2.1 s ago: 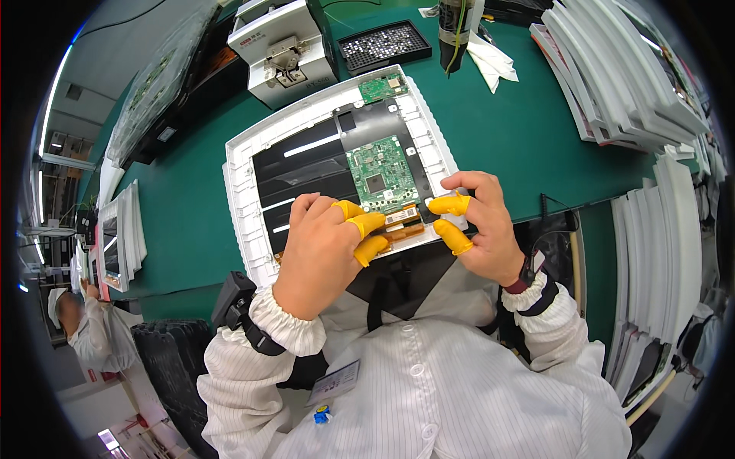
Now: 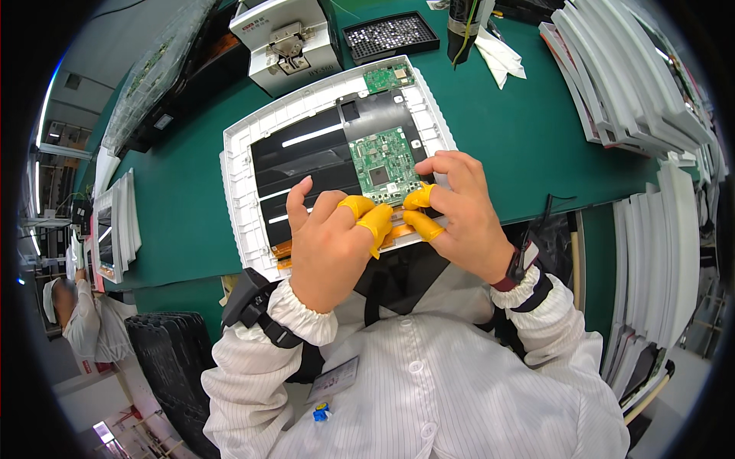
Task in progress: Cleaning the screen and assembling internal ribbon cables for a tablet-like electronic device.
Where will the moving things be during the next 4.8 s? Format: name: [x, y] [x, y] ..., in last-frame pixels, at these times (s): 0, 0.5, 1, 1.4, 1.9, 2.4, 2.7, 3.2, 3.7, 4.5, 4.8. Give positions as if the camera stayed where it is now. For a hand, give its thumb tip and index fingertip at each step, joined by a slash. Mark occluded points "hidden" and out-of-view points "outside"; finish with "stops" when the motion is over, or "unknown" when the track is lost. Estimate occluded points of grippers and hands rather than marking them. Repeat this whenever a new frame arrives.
left hand: [379, 227]/[379, 211] [380, 231]/[374, 236] [380, 235]/[374, 239] [385, 231]/[377, 236] [387, 235]/[389, 226] [381, 238]/[382, 233] [384, 235]/[377, 237] [379, 229]/[373, 219] [359, 238]/[380, 219] [356, 247]/[361, 226] [354, 236]/[357, 221]
right hand: [418, 216]/[425, 206] [421, 213]/[430, 204] [425, 214]/[432, 203] [425, 214]/[431, 203] [424, 215]/[429, 203] [418, 224]/[416, 212] [418, 225]/[421, 218] [445, 210]/[446, 204] [446, 214]/[445, 203] [454, 215]/[446, 198] [428, 239]/[428, 228]

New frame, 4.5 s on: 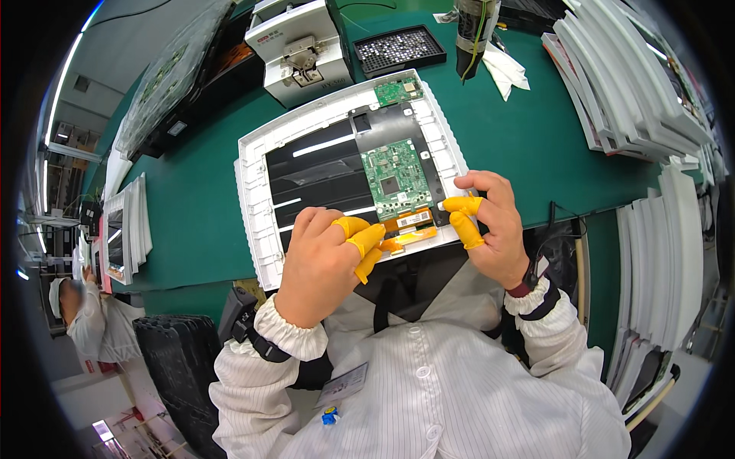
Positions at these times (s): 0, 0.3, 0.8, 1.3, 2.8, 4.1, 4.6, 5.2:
left hand: [366, 253]/[371, 233] [364, 243]/[368, 228] [377, 240]/[377, 226] [380, 241]/[380, 226] [365, 246]/[367, 236] [367, 254]/[368, 247] [364, 256]/[364, 251] [365, 255]/[362, 252]
right hand: [460, 223]/[452, 206] [435, 245]/[436, 235] [414, 235]/[421, 230] [409, 234]/[421, 229] [415, 230]/[418, 221] stops

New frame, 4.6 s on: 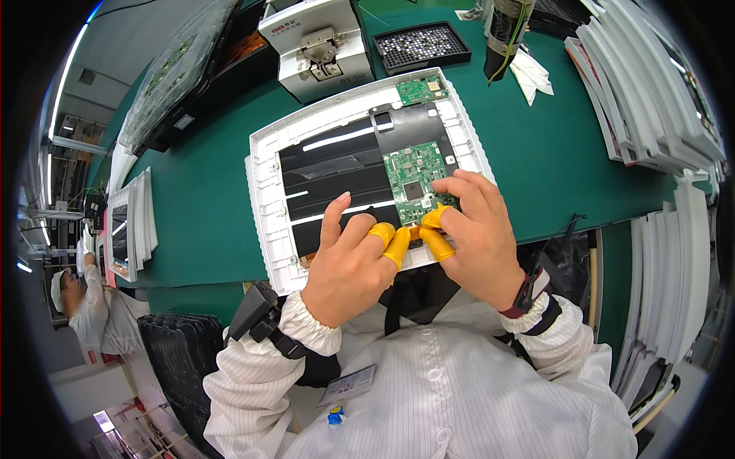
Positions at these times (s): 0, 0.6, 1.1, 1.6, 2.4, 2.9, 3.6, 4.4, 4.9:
left hand: [383, 262]/[382, 257] [384, 261]/[380, 258] [386, 259]/[380, 258] [387, 255]/[392, 245] [390, 255]/[385, 256] [388, 254]/[385, 254] [387, 249]/[393, 236] [231, 199]/[231, 189] [248, 191]/[244, 187]
right hand: [438, 233]/[440, 222] [439, 235]/[442, 223] [438, 233]/[443, 223] [439, 239]/[449, 233] [432, 252]/[432, 232] [432, 253]/[436, 242] [448, 235]/[459, 231] [528, 182]/[526, 173] [543, 179]/[538, 170]

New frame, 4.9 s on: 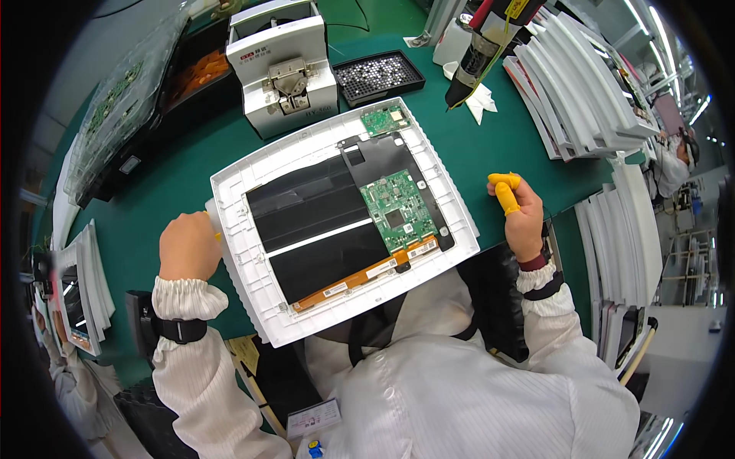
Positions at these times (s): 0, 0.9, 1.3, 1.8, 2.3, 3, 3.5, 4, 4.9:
white-framed tablet assembly with green circuit boards: [341, 221] [341, 221] [341, 221] [341, 221] [341, 214] [338, 225] [357, 209] stops
left hand: [205, 240]/[201, 237] [182, 243]/[185, 228] [191, 246]/[185, 234] [181, 238]/[178, 231] [198, 262]/[189, 224] [201, 260]/[190, 232] [205, 254]/[185, 228] [312, 197]/[301, 169] [350, 185]/[347, 170]
right hand: [495, 187]/[488, 180] [475, 204]/[472, 181] [477, 200]/[475, 185] [466, 211]/[465, 191] [449, 211]/[453, 177] [450, 217]/[450, 193] [444, 208]/[446, 186] stops

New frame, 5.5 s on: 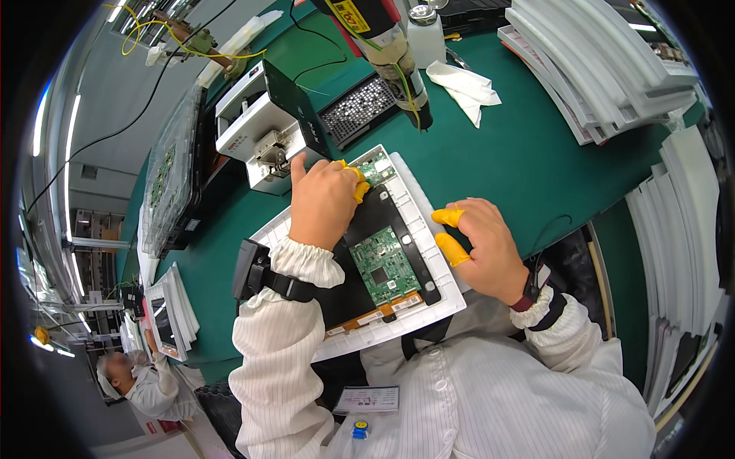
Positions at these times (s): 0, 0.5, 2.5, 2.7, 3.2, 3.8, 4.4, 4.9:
left hand: [347, 192]/[345, 188] [346, 189]/[345, 180] [262, 145]/[264, 142] [231, 143]/[230, 141] [223, 140]/[222, 140] [217, 147]/[210, 148] [189, 142]/[188, 150] [180, 152]/[177, 154]
right hand: [443, 238]/[443, 220] [445, 234]/[442, 214] [456, 242]/[454, 229] [447, 250]/[446, 234] [440, 244]/[447, 235] [433, 244]/[437, 233] [432, 243]/[436, 233] [434, 254]/[447, 245]

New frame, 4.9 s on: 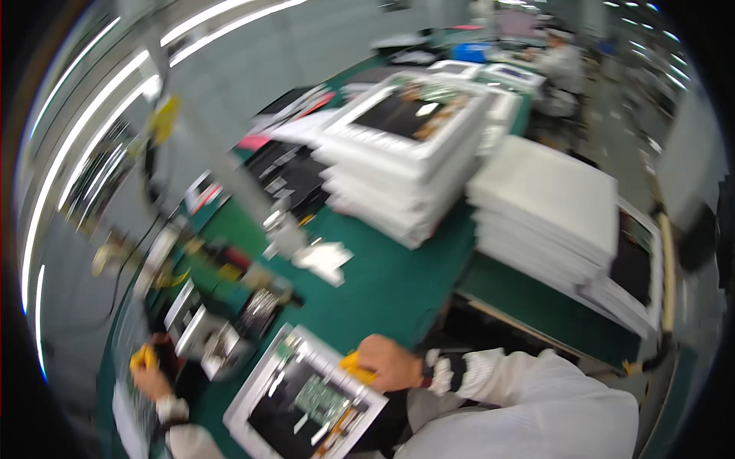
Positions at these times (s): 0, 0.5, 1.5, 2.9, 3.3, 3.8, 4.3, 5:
bent orange ribbon cable: hidden [124, 346] [330, 380] [403, 426] [396, 437] [399, 435] [398, 438] [391, 439]
white wiping cloth: [325, 260] [325, 260] [325, 260] [316, 262] [326, 264] [335, 253] [360, 260] [289, 199]
left hand: [147, 352]/[144, 354] [141, 380]/[139, 371] [369, 427]/[347, 421] [373, 433]/[363, 420] [360, 443]/[351, 433] [364, 440]/[354, 430] [362, 443]/[353, 434] [356, 443]/[347, 437]
right hand: [355, 380]/[361, 370] [365, 365]/[359, 362] [344, 399]/[335, 395] [320, 251]/[318, 244] [312, 249]/[314, 245] [325, 224]/[317, 226] [337, 247]/[345, 237] [293, 195]/[295, 193]

